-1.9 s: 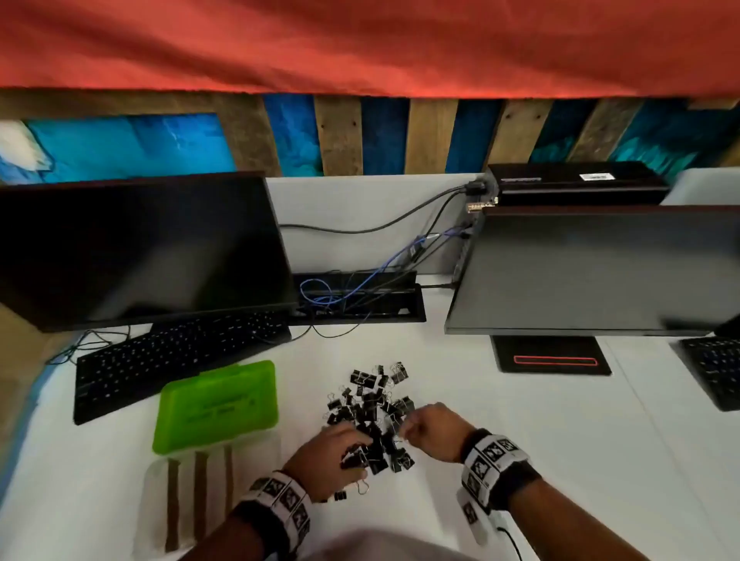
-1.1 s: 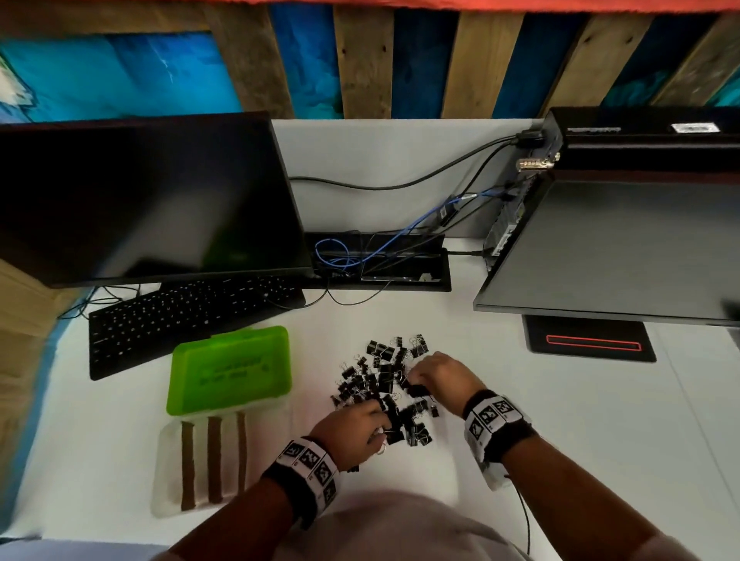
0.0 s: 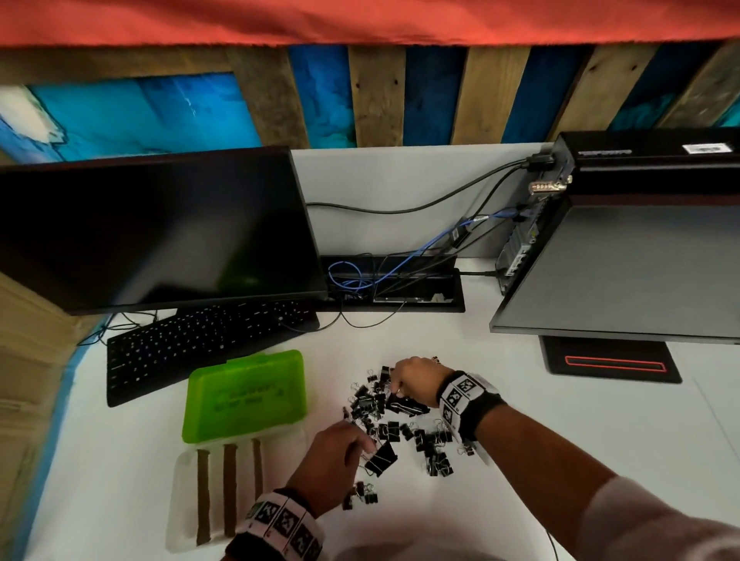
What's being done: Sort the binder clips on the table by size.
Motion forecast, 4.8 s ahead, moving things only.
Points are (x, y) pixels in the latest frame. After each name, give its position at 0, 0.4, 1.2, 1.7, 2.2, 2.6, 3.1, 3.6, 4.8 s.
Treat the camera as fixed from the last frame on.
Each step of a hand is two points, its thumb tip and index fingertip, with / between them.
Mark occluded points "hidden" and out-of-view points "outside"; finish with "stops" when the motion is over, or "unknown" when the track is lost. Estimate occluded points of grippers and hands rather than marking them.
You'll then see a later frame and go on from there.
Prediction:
large black binder clip: (380, 459) (377, 447) (538, 466) (568, 470) stops
bunch of large black binder clips: (407, 405) (411, 412) (580, 459) (590, 457) (586, 429) stops
bunch of medium black binder clips: (435, 452) (435, 452) hidden hidden hidden (432, 454) (405, 455) (410, 465) (516, 492)
left hand: (359, 443)/(375, 452) (351, 438)/(363, 442) (530, 444)/(544, 451) (535, 440)/(573, 434) (478, 442)/(482, 395) (445, 443)/(437, 390) (389, 440)/(402, 425) (396, 473)/(403, 449) (498, 497)/(503, 492)
right hand: (407, 386)/(396, 392) (411, 390)/(403, 390) (600, 454)/(589, 450) (612, 463)/(605, 461) (602, 459)/(625, 429) (491, 433)/(485, 418) (423, 443)/(413, 435) (416, 489)/(409, 446) (528, 509)/(532, 479)

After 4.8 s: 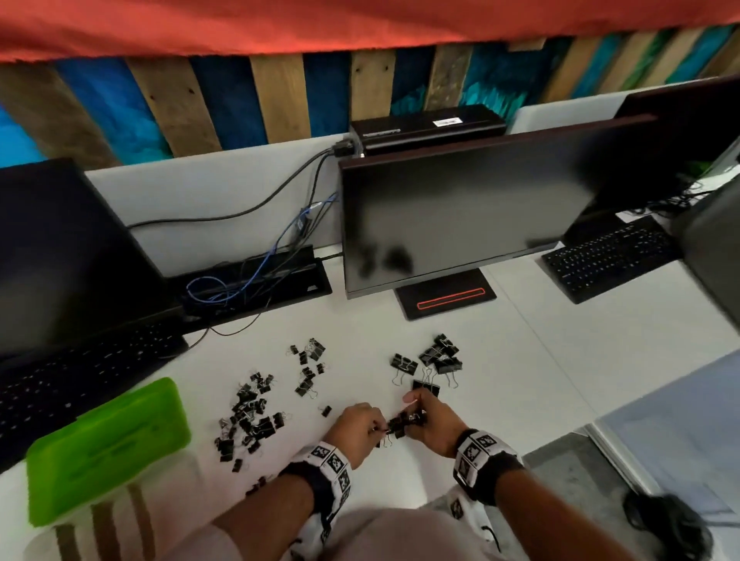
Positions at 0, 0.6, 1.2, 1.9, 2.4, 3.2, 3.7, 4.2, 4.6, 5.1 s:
bunch of medium black binder clips: (400, 423) (427, 412) (419, 419) hidden hidden hidden hidden hidden (393, 415) (393, 415)
medium black binder clip: hidden hidden hidden hidden hidden (266, 434) (271, 426) (346, 423) (381, 403) hidden
left hand: (382, 431)/(385, 425) (415, 414)/(418, 404) (391, 442)/(397, 395) (300, 393)/(310, 376) (255, 409)/(238, 382) (258, 446)/(269, 430) (250, 433)/(269, 420) (336, 411)/(343, 397) (351, 412)/(371, 389) (254, 445)/(267, 420)
right hand: (407, 430)/(404, 405) (426, 424)/(428, 403) (430, 437)/(430, 402) (350, 367)/(336, 359) (315, 367)/(307, 368) (317, 418)/(305, 425) (306, 393)/(299, 394) (376, 398)/(367, 394) (411, 409)/(396, 401) (361, 383)/(342, 390)

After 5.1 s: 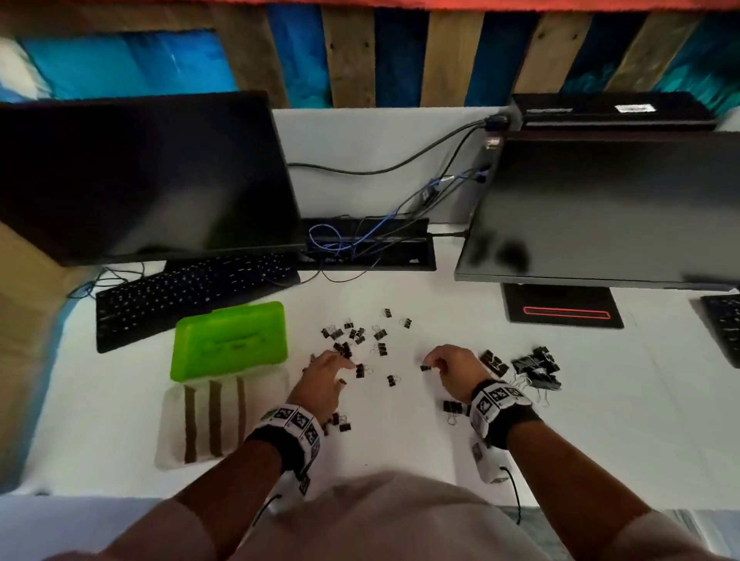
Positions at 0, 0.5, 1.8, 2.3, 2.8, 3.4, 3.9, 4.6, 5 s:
left hand: (337, 383)/(354, 366) (336, 416)/(346, 402) (311, 373)/(314, 341) (311, 367)/(310, 337) (355, 351)/(347, 333) (407, 401)/(421, 380) (416, 391)/(430, 367) (344, 384)/(341, 357) (319, 396)/(322, 375)
right hand: (448, 365)/(426, 365) (404, 394)/(386, 393) (371, 363)/(358, 367) (356, 372)/(341, 355) (364, 365)/(365, 361) (477, 406)/(470, 389) (456, 427)/(453, 403) (379, 375)/(365, 358) (341, 377)/(323, 361)

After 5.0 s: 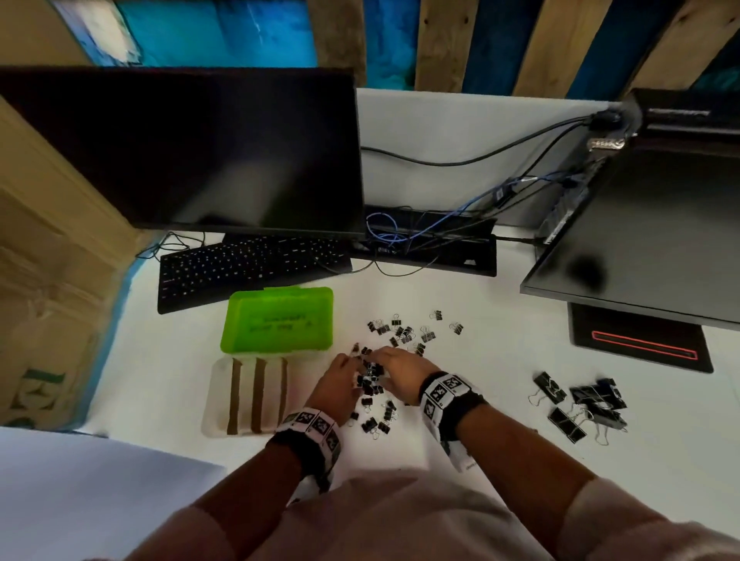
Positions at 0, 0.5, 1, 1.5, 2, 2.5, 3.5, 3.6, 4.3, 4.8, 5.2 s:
handful of medium black binder clips: hidden hidden hidden hidden (368, 386) (372, 379) (435, 444) (437, 441) (435, 449) stops
few medium black binder clips: hidden hidden hidden (407, 363) (431, 363) (414, 388) (471, 440) (471, 444) (459, 427) (461, 456) (461, 456)
left hand: (359, 391)/(365, 371) (355, 389)/(366, 363) (369, 398)/(364, 373) (378, 376)/(375, 360) (372, 389)/(375, 379) (375, 378)/(377, 373) (434, 430)/(454, 425) (427, 416)/(456, 404) (392, 398)/(425, 368) (371, 431)/(370, 387) (364, 435)/(367, 416)
right hand: (384, 376)/(367, 356) (397, 360)/(391, 356) (384, 381)/(375, 378) (419, 354)/(399, 349) (441, 355)/(423, 355) (425, 386)/(404, 369) (479, 430)/(462, 424) (490, 435)/(467, 428) (441, 437)/(435, 407) (452, 399)/(430, 378) (429, 389)/(414, 396)

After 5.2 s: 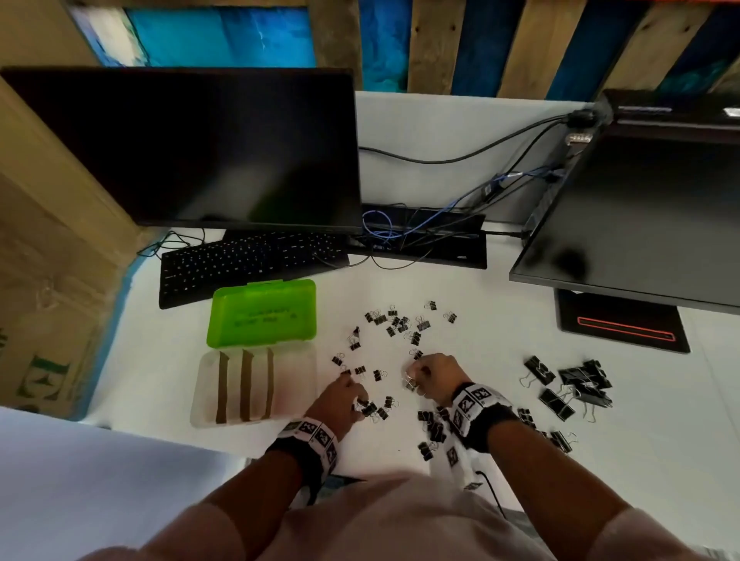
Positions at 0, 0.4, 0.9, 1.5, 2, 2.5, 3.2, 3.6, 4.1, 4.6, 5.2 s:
handful of medium black binder clips: (431, 430) (431, 430) (431, 430) (435, 437) (426, 435) (423, 445) (434, 426) stops
left hand: (363, 419)/(366, 400) (379, 410)/(377, 405) (413, 416)/(425, 414) (393, 420)/(400, 376) (364, 429)/(360, 357) (356, 404)/(339, 351) (379, 394)/(387, 366) (389, 406)/(396, 381) (379, 337)/(371, 310) (372, 317)/(392, 307) (371, 322)/(394, 314)
right hand: (425, 373)/(411, 380) (424, 374)/(419, 380) (452, 408)/(439, 408) (457, 461)/(429, 392) (425, 436)/(405, 416) (419, 452)/(412, 452) (429, 335)/(405, 323) (443, 336)/(434, 337) (443, 376)/(437, 374) (462, 335)/(460, 311) (440, 352)/(432, 333)

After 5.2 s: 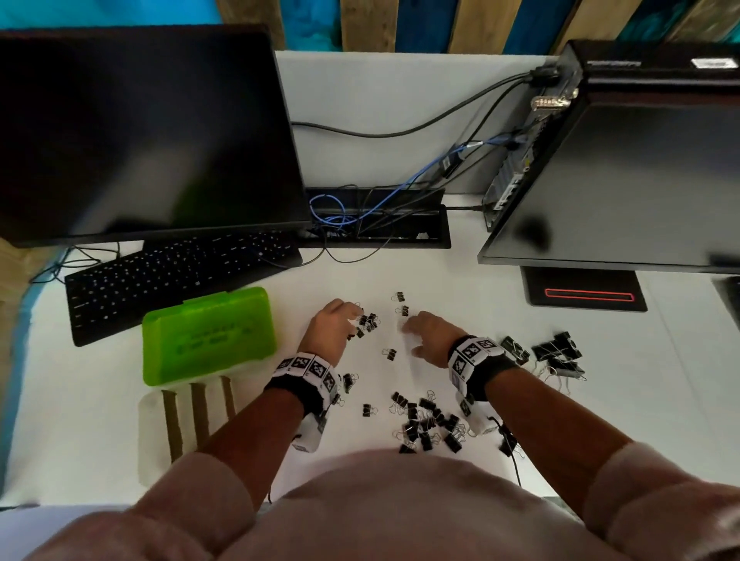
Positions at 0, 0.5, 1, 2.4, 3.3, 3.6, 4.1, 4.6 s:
bunch of small black binder clips: (364, 324) (364, 324) (364, 324) (347, 361) stops
left hand: (337, 329)/(361, 316) (420, 404)/(426, 392) (400, 395)/(395, 359) (358, 420)/(335, 330) (366, 405)/(322, 334) (363, 400)/(317, 334) (366, 394)/(324, 341) (362, 392)/(334, 345)
right hand: (414, 348)/(403, 328) (428, 360)/(423, 350) (411, 355)/(404, 291) (360, 402)/(343, 338) (375, 363)/(340, 333) (391, 355)/(344, 319) (379, 377)/(338, 326) (344, 335)/(348, 338)

